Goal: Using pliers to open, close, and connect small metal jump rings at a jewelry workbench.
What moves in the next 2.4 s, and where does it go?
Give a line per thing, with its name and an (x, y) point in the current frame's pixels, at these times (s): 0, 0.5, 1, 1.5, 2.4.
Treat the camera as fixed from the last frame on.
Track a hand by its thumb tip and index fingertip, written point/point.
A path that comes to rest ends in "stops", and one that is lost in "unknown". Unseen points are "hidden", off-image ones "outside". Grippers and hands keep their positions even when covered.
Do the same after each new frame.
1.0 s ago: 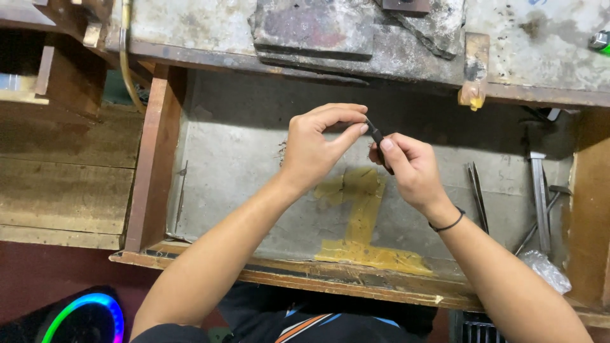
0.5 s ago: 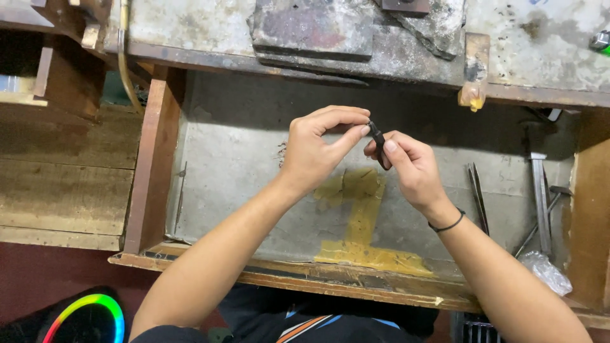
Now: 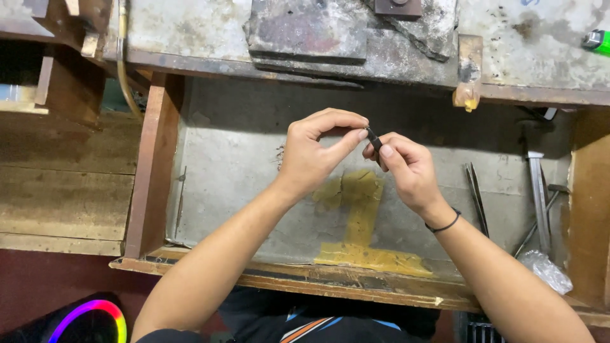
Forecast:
small black pliers: (376, 146) (377, 145) (378, 147) (391, 150) (404, 141)
left hand: (364, 131)/(368, 125) (365, 132)/(368, 126) (363, 130)/(369, 123) (337, 147)/(341, 134) (314, 164)/(315, 167)
right hand: (382, 145)/(383, 174) (386, 144)/(383, 174) (385, 142)/(390, 176) (395, 152)/(418, 171) (407, 143)/(429, 161)

